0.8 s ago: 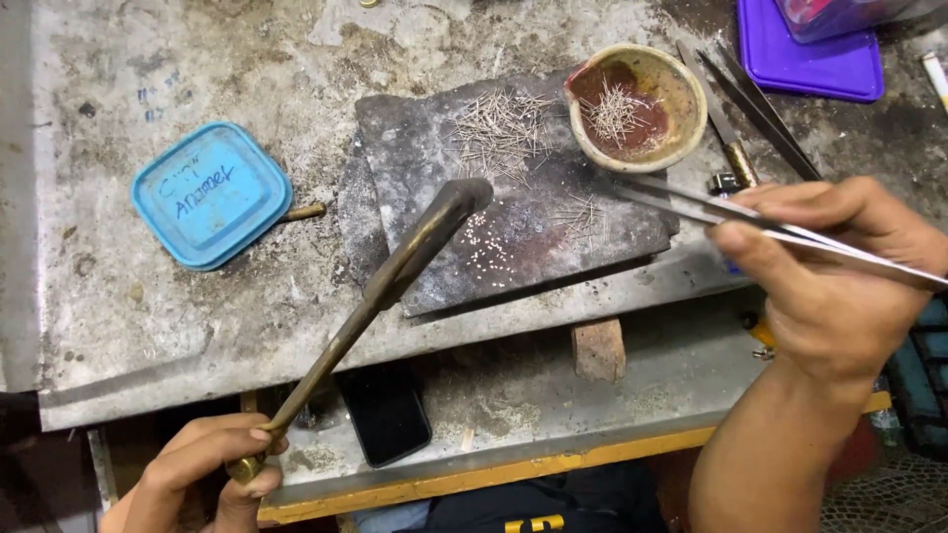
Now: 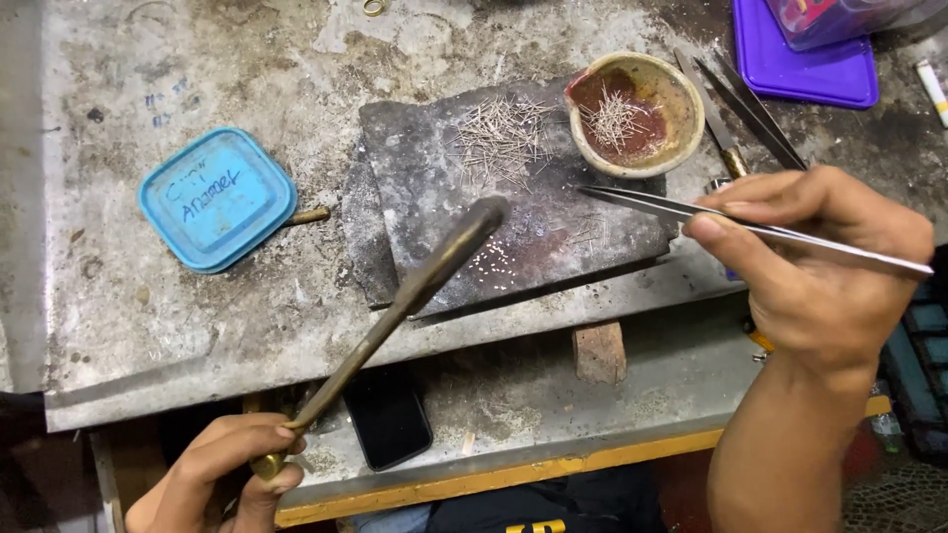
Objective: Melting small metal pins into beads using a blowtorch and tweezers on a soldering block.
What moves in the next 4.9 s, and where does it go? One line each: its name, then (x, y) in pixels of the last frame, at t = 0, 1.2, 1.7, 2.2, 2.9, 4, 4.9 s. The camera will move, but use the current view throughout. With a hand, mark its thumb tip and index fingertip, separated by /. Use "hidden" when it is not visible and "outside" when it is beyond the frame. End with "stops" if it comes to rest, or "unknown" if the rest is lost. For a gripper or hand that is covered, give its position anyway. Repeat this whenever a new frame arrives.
brass blowtorch: (382, 329) (388, 358) (392, 352) (394, 349) (395, 347) (388, 347) (335, 329)
long steel tweezers: (755, 228) (665, 265) (664, 264) (665, 264) (664, 263) (673, 260) (663, 281)
left hand: (288, 455)/(285, 435) (282, 475)/(285, 450) (293, 462)/(291, 440) (293, 454)/(292, 437) (297, 451)/(294, 435) (286, 463)/(284, 442) (235, 469)/(233, 454)
right hand: (693, 216)/(741, 222) (650, 247)/(676, 265) (648, 247)/(676, 268) (648, 247)/(681, 269) (646, 248)/(682, 268) (667, 243)/(692, 260) (611, 282)/(649, 273)

